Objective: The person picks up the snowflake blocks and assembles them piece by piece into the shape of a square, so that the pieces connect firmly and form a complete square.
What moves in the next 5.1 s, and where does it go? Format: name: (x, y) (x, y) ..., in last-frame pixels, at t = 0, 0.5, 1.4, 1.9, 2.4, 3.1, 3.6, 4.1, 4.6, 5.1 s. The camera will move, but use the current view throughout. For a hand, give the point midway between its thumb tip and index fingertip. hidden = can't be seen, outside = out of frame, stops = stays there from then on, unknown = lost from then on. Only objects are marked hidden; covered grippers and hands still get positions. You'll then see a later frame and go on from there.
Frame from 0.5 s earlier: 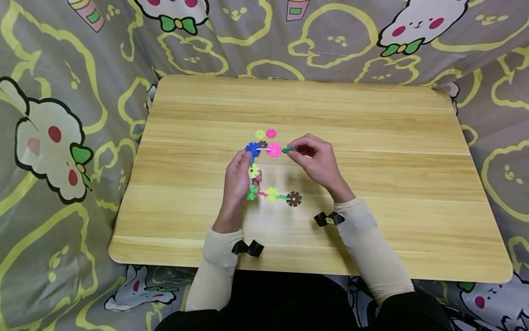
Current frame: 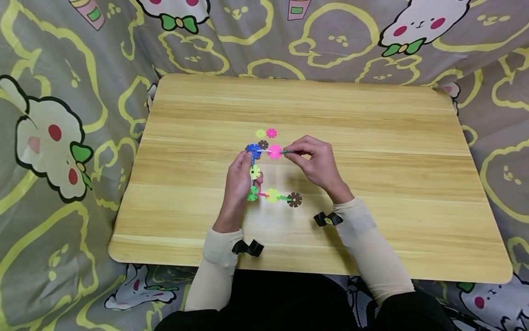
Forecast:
multicolored snowflake block assembly: (255, 172) (258, 175) (257, 175) (259, 183) (267, 195) (256, 187) (262, 187) (263, 187) (264, 187) (269, 193)
green snowflake block: (287, 153) (286, 156) (288, 152) (285, 156) (281, 163) (251, 147) (255, 145) (258, 145) (258, 146) (268, 151)
brown snowflake block: (263, 144) (263, 144) (263, 144) (263, 144) (263, 144) (263, 144) (262, 146) (267, 150) (275, 149) (298, 136)
left hand: (255, 155) (256, 159) (256, 159) (257, 154) (275, 168) (245, 157) (248, 157) (251, 157) (252, 156) (262, 161)
right hand: (286, 153) (286, 156) (287, 153) (285, 158) (281, 164) (278, 155) (262, 146) (267, 152) (275, 150) (297, 132)

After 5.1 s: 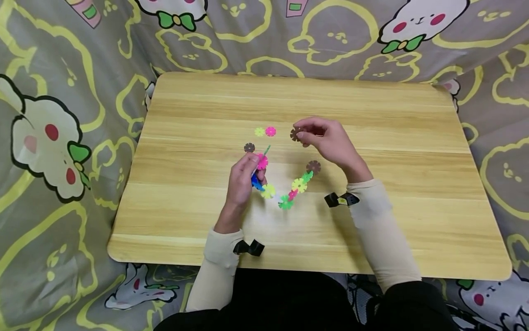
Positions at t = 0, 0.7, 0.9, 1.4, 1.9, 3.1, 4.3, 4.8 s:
green snowflake block: (267, 150) (273, 155) (273, 157) (277, 161) (279, 162) (262, 156) (258, 153) (260, 152)
brown snowflake block: (297, 134) (284, 150) (284, 150) (285, 153) (286, 155) (268, 147) (262, 140) (263, 140)
left hand: (260, 160) (268, 165) (269, 166) (271, 167) (274, 169) (257, 164) (253, 159) (255, 159)
right hand: (296, 131) (284, 144) (283, 145) (282, 147) (283, 151) (291, 134) (271, 131) (278, 137)

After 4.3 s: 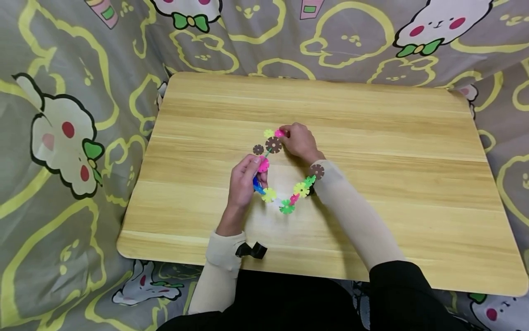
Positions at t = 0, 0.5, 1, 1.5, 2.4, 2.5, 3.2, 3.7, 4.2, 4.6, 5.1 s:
multicolored snowflake block assembly: (269, 195) (273, 195) (279, 191) (282, 193) (284, 197) (283, 197) (286, 197) (286, 198) (285, 201) stops
green snowflake block: (268, 155) (270, 155) (268, 152) (267, 156) (271, 159) (271, 159) (274, 162) (274, 164) (276, 168) (276, 169) (270, 168)
brown snowflake block: (274, 144) (275, 144) (272, 142) (269, 145) (275, 149) (273, 149) (276, 152) (276, 153) (276, 156) (278, 158) (272, 157)
pink snowflake block: (279, 133) (288, 140) (300, 142) (322, 134) (291, 153) (292, 153) (291, 154) (290, 155) (289, 158) (289, 160) (284, 160)
left hand: (262, 162) (264, 162) (264, 160) (261, 162) (267, 152) (267, 154) (272, 158) (277, 161) (277, 164) (278, 166) (271, 165)
right hand: (280, 133) (287, 139) (300, 143) (321, 132) (290, 153) (291, 154) (289, 155) (288, 156) (286, 160) stops

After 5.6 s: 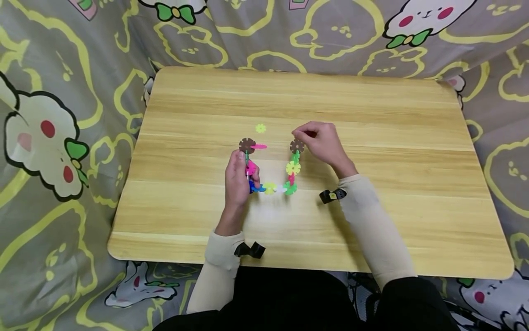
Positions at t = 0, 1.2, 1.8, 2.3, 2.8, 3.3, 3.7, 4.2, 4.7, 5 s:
multicolored snowflake block assembly: (269, 188) (273, 187) (276, 187) (280, 189) (281, 187) (283, 187) (285, 187) (285, 189) (286, 194) (287, 195)
green snowflake block: (247, 158) (250, 154) (253, 155) (258, 155) (258, 155) (260, 156) (263, 154) (264, 156) (268, 160) (267, 161)
brown snowflake block: (247, 146) (247, 145) (250, 144) (255, 145) (256, 143) (259, 143) (262, 144) (265, 146) (268, 151) (267, 152)
pink snowflake block: (260, 146) (260, 146) (264, 144) (268, 145) (269, 143) (272, 144) (275, 146) (278, 147) (280, 152) (280, 154)
brown snowflake block: hidden hidden (277, 143) (313, 135) (325, 126) (292, 146) (291, 148) (292, 150) (293, 154) (291, 156)
left hand: (247, 152) (251, 152) (253, 149) (258, 149) (259, 148) (261, 148) (263, 148) (267, 149) (270, 152) (270, 156)
right hand: (294, 132) (252, 151) (270, 145) (315, 131) (325, 124) (295, 141) (294, 143) (293, 146) (291, 150) (289, 151)

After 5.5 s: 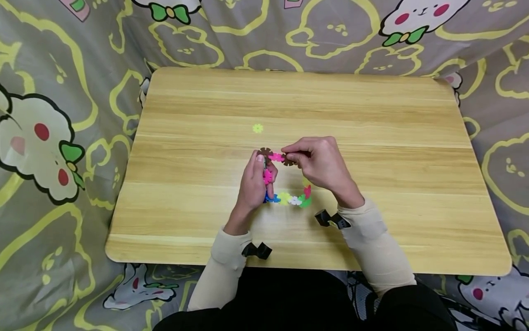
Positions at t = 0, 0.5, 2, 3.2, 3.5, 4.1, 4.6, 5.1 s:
multicolored snowflake block assembly: (284, 198) (279, 194) (267, 187) (274, 189) (276, 189) (276, 190) (278, 190) (279, 195)
green snowflake block: (266, 165) (258, 160) (240, 158) (248, 157) (250, 157) (251, 156) (254, 158) (257, 162)
brown snowflake block: (264, 155) (258, 150) (239, 147) (247, 147) (248, 147) (250, 147) (253, 149) (255, 151)
pink snowflake block: (277, 157) (270, 153) (250, 147) (259, 148) (260, 149) (261, 148) (265, 149) (267, 152)
brown snowflake block: (288, 158) (282, 155) (263, 148) (270, 149) (272, 149) (274, 149) (277, 150) (280, 151)
yellow snowflake block: (258, 128) (258, 128) (257, 128) (291, 128) (305, 122) (300, 147) (294, 153) (293, 153)
left hand: (268, 158) (260, 153) (241, 149) (248, 151) (249, 150) (251, 151) (254, 153) (258, 156)
right hand: (286, 153) (277, 149) (257, 126) (289, 128) (304, 122) (296, 146) (293, 153) (294, 153)

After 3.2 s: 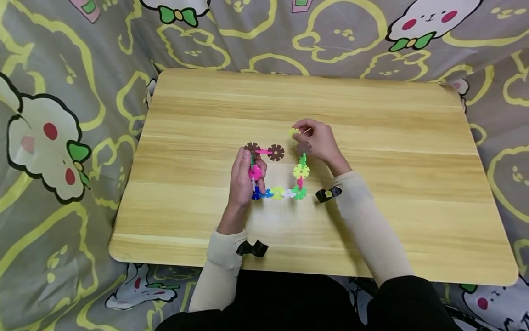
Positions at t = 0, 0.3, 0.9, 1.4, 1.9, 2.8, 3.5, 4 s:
green snowflake block: (253, 160) (254, 160) (256, 160) (259, 161) (261, 165) (258, 167) stops
brown snowflake block: (252, 150) (253, 150) (255, 150) (258, 152) (260, 154) (258, 156) stops
pink snowflake block: (264, 152) (265, 152) (266, 152) (270, 153) (272, 155) (269, 157) (274, 158) (270, 160)
yellow snowflake block: (296, 131) (310, 126) (305, 151) (299, 157) (298, 157) (293, 160) (298, 156) (294, 159)
left hand: (253, 154) (254, 154) (256, 154) (259, 156) (263, 159) (262, 161) stops
right hand: (294, 132) (310, 126) (301, 151) (298, 157) stops

